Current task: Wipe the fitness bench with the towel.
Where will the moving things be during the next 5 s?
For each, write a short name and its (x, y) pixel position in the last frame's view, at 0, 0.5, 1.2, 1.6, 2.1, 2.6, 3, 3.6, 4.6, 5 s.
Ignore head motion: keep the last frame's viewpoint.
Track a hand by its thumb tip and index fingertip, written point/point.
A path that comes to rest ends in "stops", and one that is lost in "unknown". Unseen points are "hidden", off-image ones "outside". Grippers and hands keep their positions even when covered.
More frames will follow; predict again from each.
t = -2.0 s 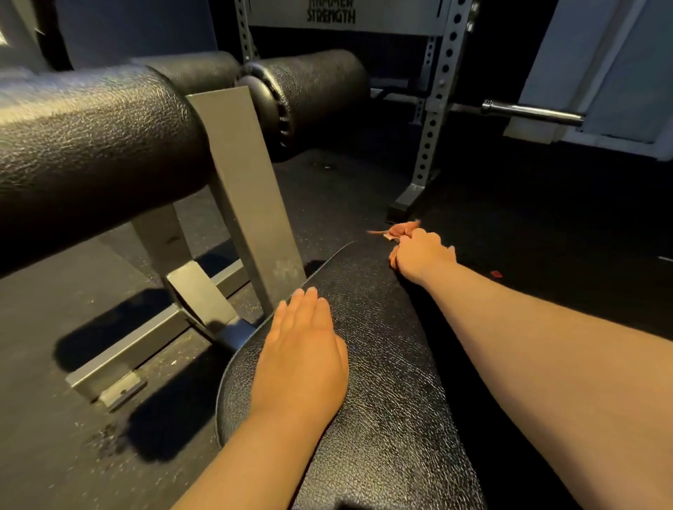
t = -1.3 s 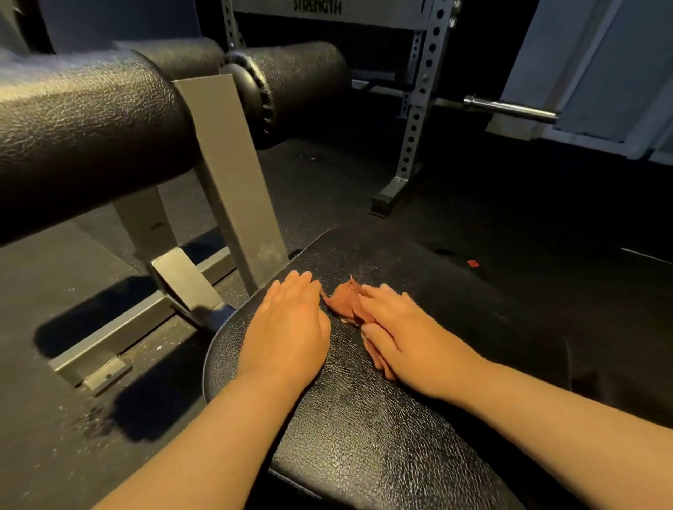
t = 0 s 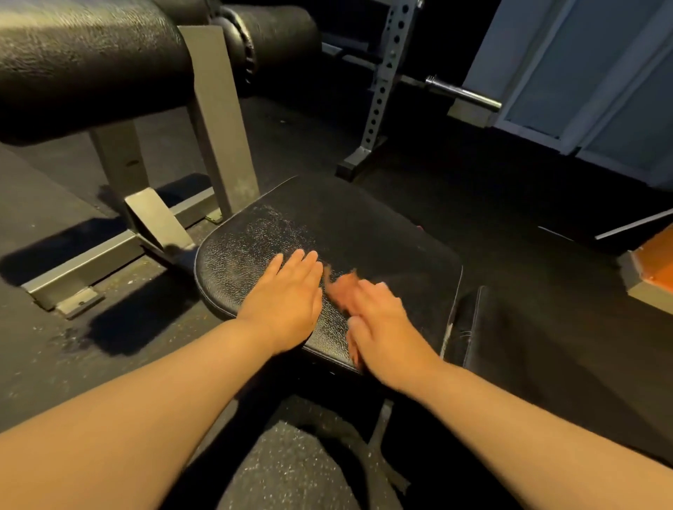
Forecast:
small orange towel: (344, 292) (352, 316) (404, 300) (390, 291) (398, 289) (372, 272) (339, 267) (307, 238) (245, 240) (325, 282)
left hand: (320, 286)/(319, 255) (330, 294)/(331, 271) (311, 300)/(310, 266) (333, 309)/(318, 278) (343, 316)/(334, 295) (394, 318)/(390, 271) (339, 278)/(344, 263) (302, 250)/(310, 233) (239, 270)/(259, 245) (305, 300)/(330, 274)
right hand: (358, 319)/(343, 295) (368, 337)/(354, 307) (412, 313)/(401, 309) (399, 303)/(400, 281) (404, 302)/(407, 288) (391, 270)/(383, 254) (391, 291)/(396, 269) (391, 297)/(395, 271) (370, 302)/(359, 274) (378, 298)/(362, 281)

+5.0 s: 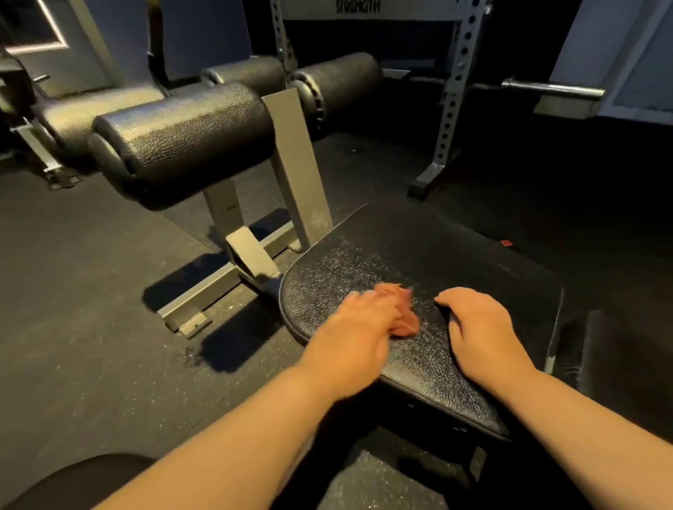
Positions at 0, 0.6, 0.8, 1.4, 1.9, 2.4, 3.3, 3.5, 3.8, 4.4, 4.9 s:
small orange towel: (397, 309) (381, 278) (362, 269) (402, 278) (429, 274) (437, 268) (409, 232) (449, 252) (423, 231) (454, 238) (492, 239)
left hand: (378, 327)/(402, 301) (363, 302)/(385, 266) (368, 299)/(384, 277) (411, 309)/(419, 289) (424, 307)/(447, 292) (441, 295)/(456, 286) (424, 255)/(423, 232) (436, 266)/(456, 247) (443, 257)/(437, 251) (449, 260)/(468, 254) (481, 258)/(501, 251)
right hand: (457, 324)/(438, 306) (457, 311)/(444, 281) (457, 308)/(445, 278) (459, 312)/(446, 285) (459, 309)/(454, 281) (462, 305)/(462, 275) (489, 278)/(503, 256) (492, 275)/(503, 254) (494, 277)/(503, 257) (484, 276)/(498, 256) (486, 277)/(504, 253)

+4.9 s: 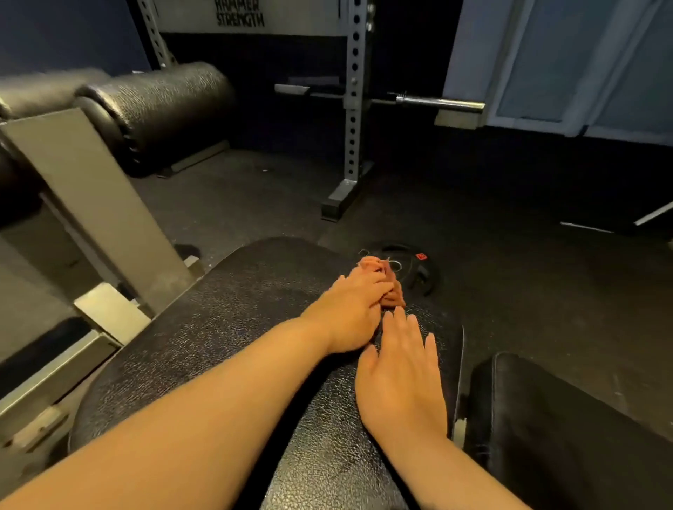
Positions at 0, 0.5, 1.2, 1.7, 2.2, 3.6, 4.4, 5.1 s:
small orange towel: (383, 280) (391, 298) (257, 311) (185, 374) (206, 411) (328, 383) (412, 296) (293, 400)
left hand: (372, 305)/(394, 292) (381, 334)/(406, 300) (254, 358)/(274, 311) (182, 425)/(200, 359) (170, 486)/(227, 410) (281, 446)/(288, 383) (305, 425)/(307, 370) (269, 445)/(293, 390)
right hand: (374, 337)/(394, 300) (407, 339)/(388, 305) (382, 366)/(388, 329) (358, 415)/(361, 363) outside/(223, 470) (353, 419)/(320, 388) (428, 314)/(420, 315) (322, 435)/(285, 391)

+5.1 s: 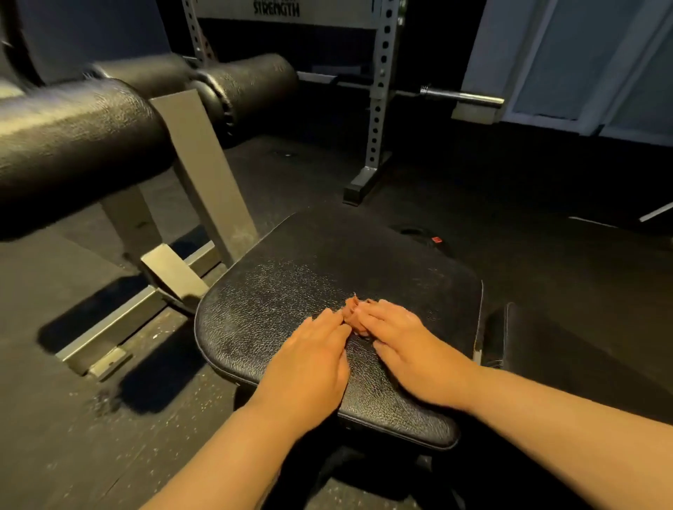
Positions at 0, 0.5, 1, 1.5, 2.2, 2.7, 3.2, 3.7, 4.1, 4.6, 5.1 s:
small orange towel: (356, 315) (348, 345) (357, 354) (355, 334) (258, 332) (237, 331) (218, 318) (195, 354) (229, 384) (224, 387) (221, 376)
left hand: (343, 342)/(356, 309) (327, 349)/(336, 313) (331, 360)/(334, 319) (287, 351)/(291, 312) (252, 379)/(242, 329) (234, 384)/(218, 337) (202, 403)/(210, 363) (199, 366)/(191, 347) (222, 392)/(213, 385) (233, 378)/(195, 380) (222, 383)/(194, 379)
right hand: (378, 340)/(351, 309) (378, 370)/(347, 336) (393, 375)/(351, 354) (380, 357)/(369, 333) (281, 371)/(256, 344) (259, 354)/(228, 333) (246, 322)/(203, 320) (222, 357)/(193, 319) (235, 338)/(201, 328) (244, 356)/(213, 343) (247, 351)/(215, 339)

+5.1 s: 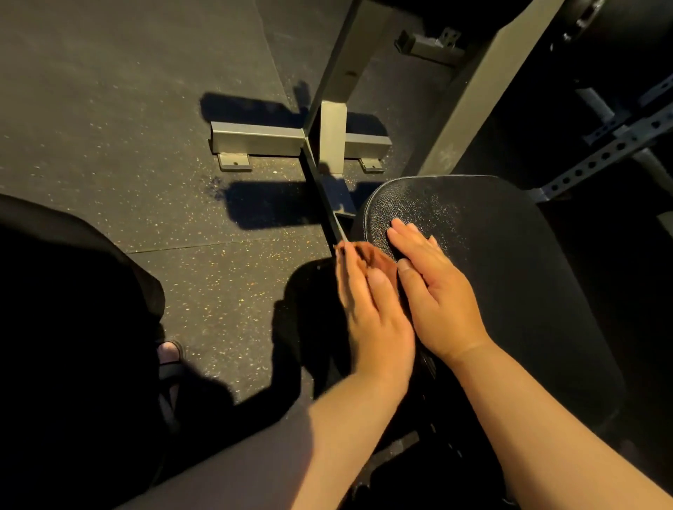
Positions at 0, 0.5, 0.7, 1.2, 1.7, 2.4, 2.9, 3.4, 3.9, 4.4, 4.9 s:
small orange towel: (372, 262) (372, 252) (377, 277) (386, 301) (387, 293) (403, 317) (400, 306) (389, 297) (380, 276) (378, 261) (369, 251)
left hand: (374, 270)/(346, 243) (373, 260)/(347, 234) (399, 276)/(353, 254) (395, 311)/(367, 278) (394, 300)/(359, 270) (419, 335)/(377, 292) (401, 315)/(366, 279) (386, 302)/(362, 267) (379, 275)/(359, 243) (372, 259)/(347, 231) (359, 248)/(339, 225)
right hand: (404, 262)/(388, 228) (404, 259)/(390, 227) (404, 264)/(389, 230) (409, 264)/(391, 231) (414, 275)/(393, 238) (421, 300)/(408, 260) (428, 307)/(412, 266) (418, 275)/(408, 241) (407, 275)/(397, 239) (406, 276)/(395, 240) (430, 312)/(413, 271)

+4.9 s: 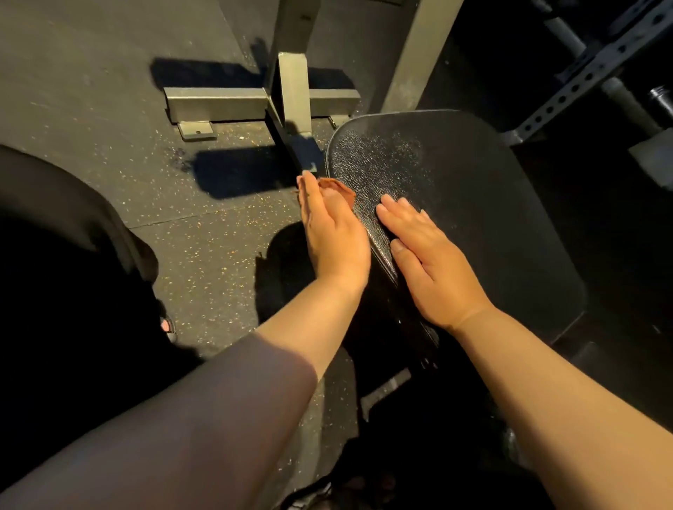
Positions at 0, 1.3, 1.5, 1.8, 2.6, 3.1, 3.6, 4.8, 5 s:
small orange towel: (334, 192) (369, 246) (413, 320) (370, 249) (378, 254) (375, 252) (438, 347) (432, 342) (413, 308)
left hand: (323, 189)/(302, 170) (365, 250)/(331, 226) (425, 328)/(378, 291) (363, 251)/(331, 230) (378, 259)/(340, 234) (373, 257)/(338, 231) (443, 351)/(389, 313) (435, 357)/(392, 323) (413, 307)/(367, 283)
right hand: (397, 242)/(377, 205) (408, 255)/(386, 218) (424, 278)/(402, 243) (425, 277)/(402, 242) (425, 278)/(403, 243) (450, 308)/(426, 271) (454, 310)/(430, 275) (456, 310)/(431, 278) (448, 313)/(427, 272)

